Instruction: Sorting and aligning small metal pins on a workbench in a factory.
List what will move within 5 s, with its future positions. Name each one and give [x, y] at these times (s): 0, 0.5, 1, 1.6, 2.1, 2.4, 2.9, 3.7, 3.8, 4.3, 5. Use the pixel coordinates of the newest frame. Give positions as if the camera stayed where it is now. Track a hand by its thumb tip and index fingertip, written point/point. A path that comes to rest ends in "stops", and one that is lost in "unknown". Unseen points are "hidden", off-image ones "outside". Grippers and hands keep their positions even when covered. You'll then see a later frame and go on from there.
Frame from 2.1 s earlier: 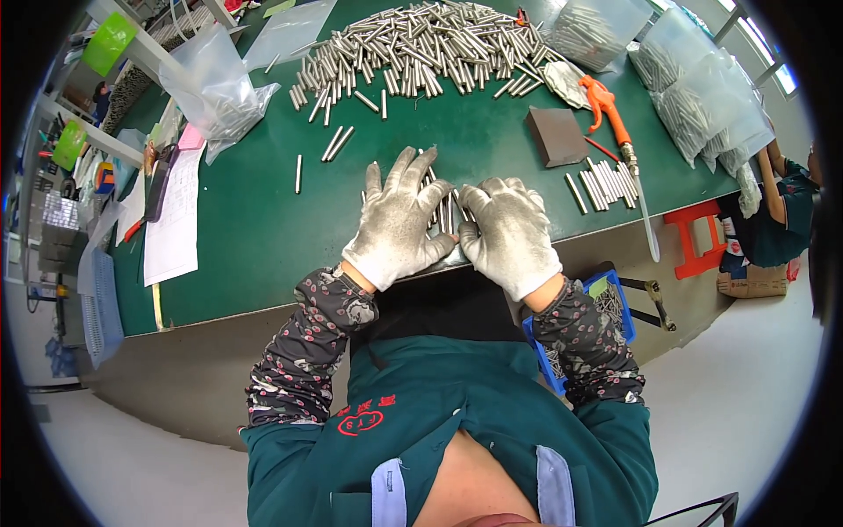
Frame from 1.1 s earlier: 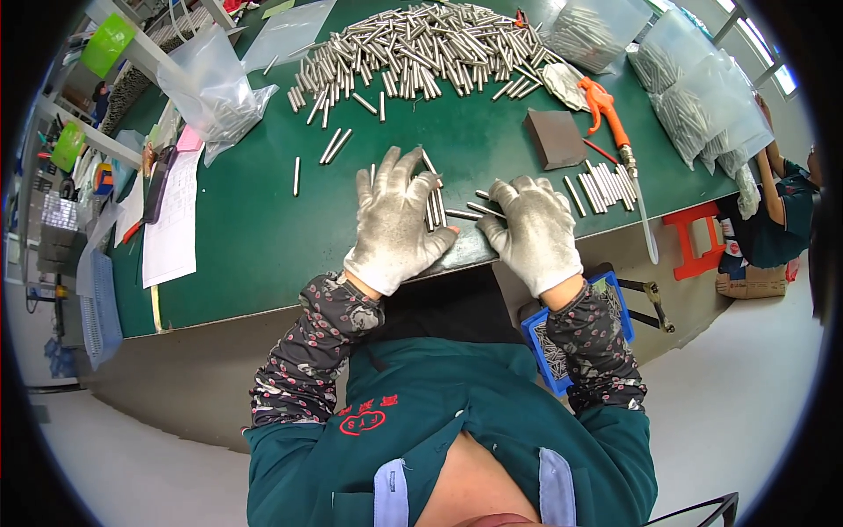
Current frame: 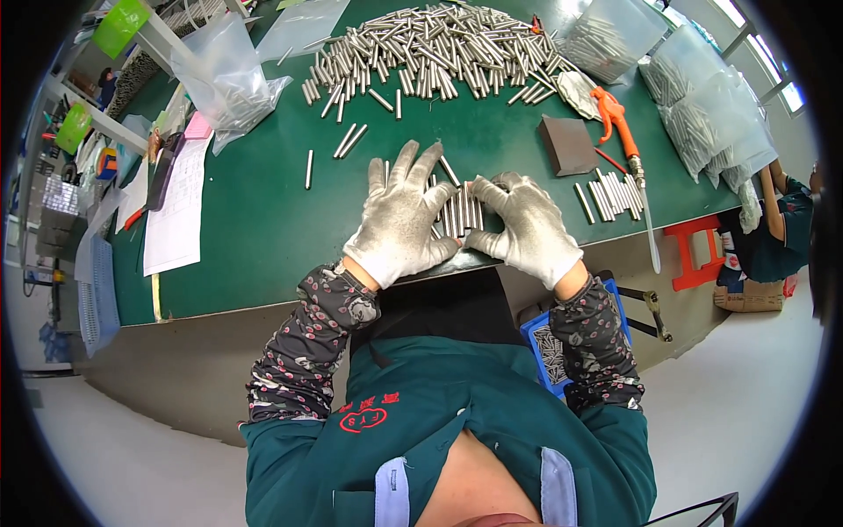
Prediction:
small metal pin: hidden hidden hidden hidden hidden hidden hidden [508, 174] [502, 178] [443, 165] [511, 182]
small batch of metal pins: [458, 212] [459, 214] [444, 216] [438, 222] [436, 219] [419, 224] [407, 215] [450, 210] [452, 208] [445, 210] [460, 213]
left hand: [452, 241]/[448, 192] [473, 227]/[447, 163] [413, 259]/[417, 212] [418, 258]/[412, 221] [415, 247]/[399, 225] [392, 246]/[389, 229] [376, 238]/[382, 218] [418, 244]/[414, 214] [419, 242]/[415, 212] [426, 236]/[423, 208] [447, 258]/[431, 214]
right hand: [471, 238]/[476, 184] [494, 194]/[494, 182] [494, 203]/[503, 202] [463, 237]/[454, 209] [464, 237]/[456, 213] [441, 246]/[431, 237] [419, 255]/[411, 244] [517, 182]/[519, 181] [517, 185]/[517, 183] [463, 182]/[462, 175] [500, 194]/[500, 180]

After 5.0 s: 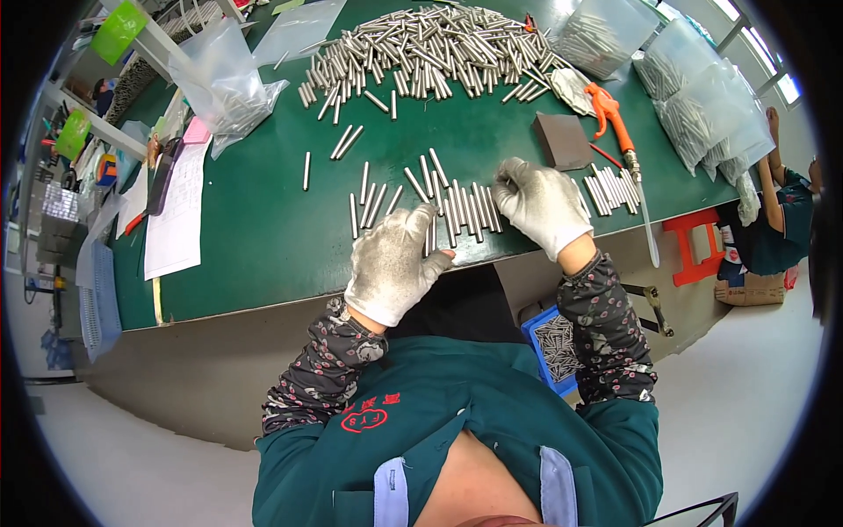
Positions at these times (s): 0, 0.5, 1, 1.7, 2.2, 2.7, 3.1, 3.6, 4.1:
brown sanding block: [562, 140] [562, 140] [562, 140] [562, 140] [562, 140] [562, 140] [547, 131] [516, 199] [540, 188]
small metal pin: [507, 179] [486, 175] [461, 171] [497, 172] [498, 179] [495, 197] stops
small batch of metal pins: [457, 211] [442, 206] [474, 217] stops
left hand: [445, 257]/[428, 212] [442, 254]/[427, 211] [458, 182]/[459, 171] [483, 152]/[490, 158] [485, 157]/[488, 163] [490, 174]/[488, 173] [492, 172]/[491, 171] [492, 169]/[491, 159] [493, 175]/[492, 173]
right hand: [497, 191]/[496, 178] [457, 218]/[456, 193] [478, 221]/[474, 166] [513, 195]/[517, 189] [513, 195]/[516, 194] [534, 173]/[531, 164] [533, 146]/[570, 110] [517, 217]/[529, 168] [530, 207]/[540, 164]

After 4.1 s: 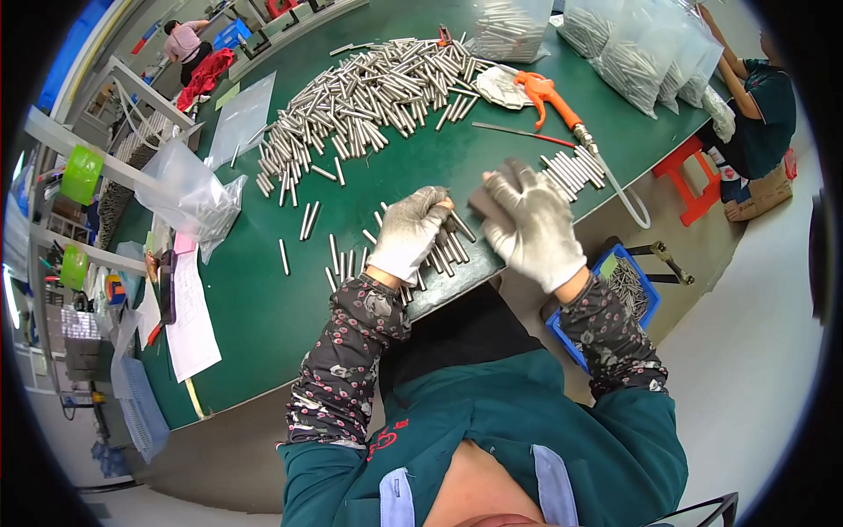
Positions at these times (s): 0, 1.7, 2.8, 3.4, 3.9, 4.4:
brown sanding block: [493, 202] [488, 230] [510, 206] [479, 237] [483, 249] [486, 248]
right hand: [489, 224]/[484, 179] [494, 247]/[489, 203] [501, 232]/[498, 191] [494, 246]/[485, 207] [495, 250]/[493, 216] [498, 250]/[497, 215]

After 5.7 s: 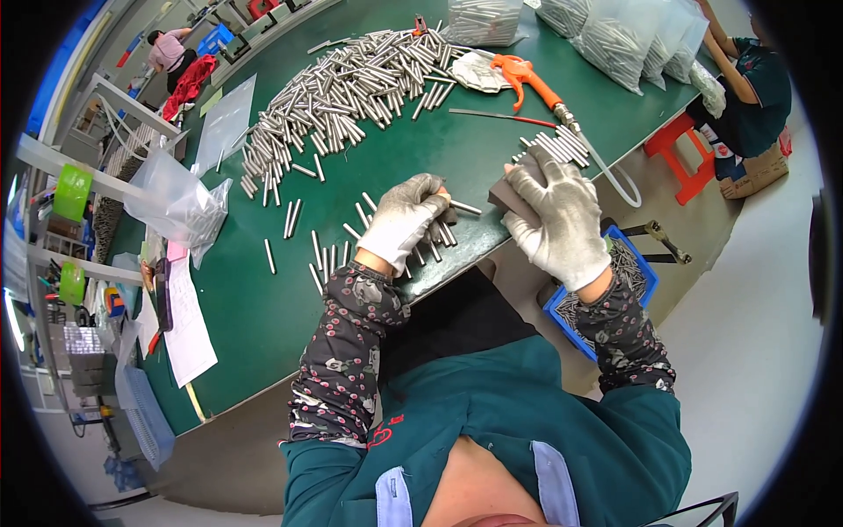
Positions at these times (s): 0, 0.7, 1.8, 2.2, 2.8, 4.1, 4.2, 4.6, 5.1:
brown sanding block: [511, 196] [528, 240] [509, 243] [524, 213] [504, 234] [479, 229] [501, 205] [491, 210] [491, 209]
small metal pin: [464, 207] [482, 225] [478, 225] [479, 232] [467, 218] [449, 211] [469, 213] [466, 212] [423, 204]
left hand: [445, 198]/[447, 196] [469, 210]/[470, 208] [473, 211]/[471, 205] [469, 216]/[469, 208] [455, 204]/[462, 206] [450, 211]/[456, 200] [455, 213]/[460, 200] [463, 215]/[459, 198] [421, 170]/[420, 171]
right hand: [514, 220]/[511, 173] [523, 266]/[526, 213] [511, 258]/[509, 220] [521, 224]/[528, 191] [499, 255]/[506, 205] [485, 242]/[484, 194] [494, 227]/[495, 179] [487, 229]/[491, 176] [482, 233]/[488, 175]

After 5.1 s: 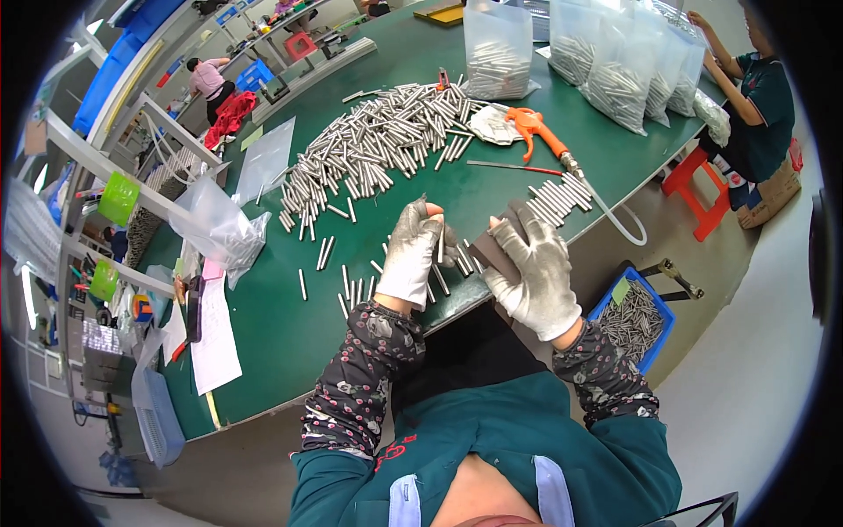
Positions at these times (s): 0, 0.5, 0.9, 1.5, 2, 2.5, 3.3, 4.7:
brown sanding block: [498, 249] [499, 240] [501, 241] [460, 287] [468, 246] [457, 225] [467, 196] [467, 196]
small metal pin: [441, 245] [441, 239] [442, 241] [436, 258] [441, 259] [439, 266] [413, 244] hidden
small batch of metal pins: [454, 266] [454, 266] [454, 266] [454, 266] [454, 266] [454, 266] [454, 266] [430, 270]
left hand: [440, 215]/[440, 216] [432, 238]/[437, 230] [432, 250]/[441, 234] [429, 262]/[435, 247] [425, 259]/[434, 250] [422, 264]/[430, 255] [396, 252]/[414, 240] [456, 334]/[424, 257]
right hand: [492, 271]/[497, 219] [499, 257]/[501, 212] [500, 260]/[497, 207] [469, 284]/[455, 253] [466, 266]/[449, 232] [454, 259]/[435, 223] [419, 236]/[418, 225] [478, 302]/[467, 269]

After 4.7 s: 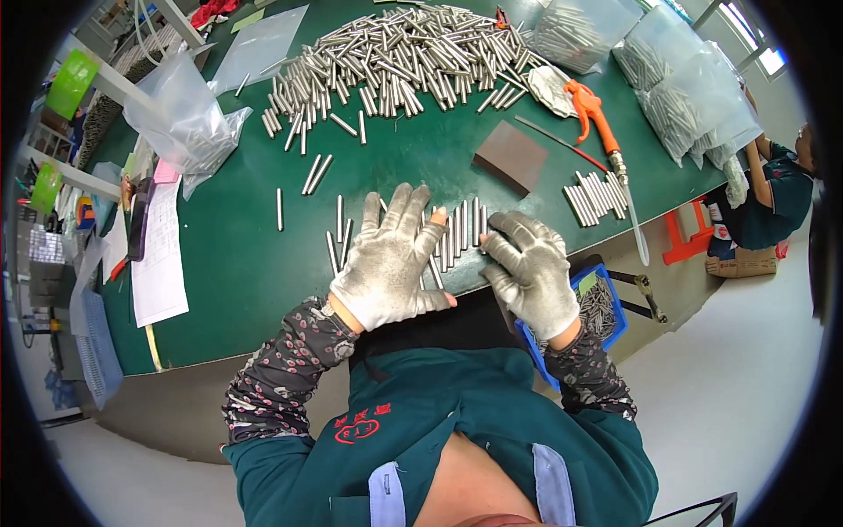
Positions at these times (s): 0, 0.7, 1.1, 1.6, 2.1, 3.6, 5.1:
small batch of metal pins: [456, 233] [439, 234] [428, 233] [441, 234] [429, 237] [417, 258] [438, 250]
left hand: [452, 304]/[438, 208] [423, 278]/[407, 230] [392, 276]/[381, 246] [408, 247]/[394, 219] [408, 230]/[394, 220] [410, 294]/[394, 261] [389, 243]/[404, 229]
right hand: [488, 277]/[486, 237] [456, 274]/[459, 215] [438, 282]/[445, 269] [523, 226]/[530, 228] [434, 261]/[430, 214] [440, 291]/[429, 239] [458, 260]/[459, 210]

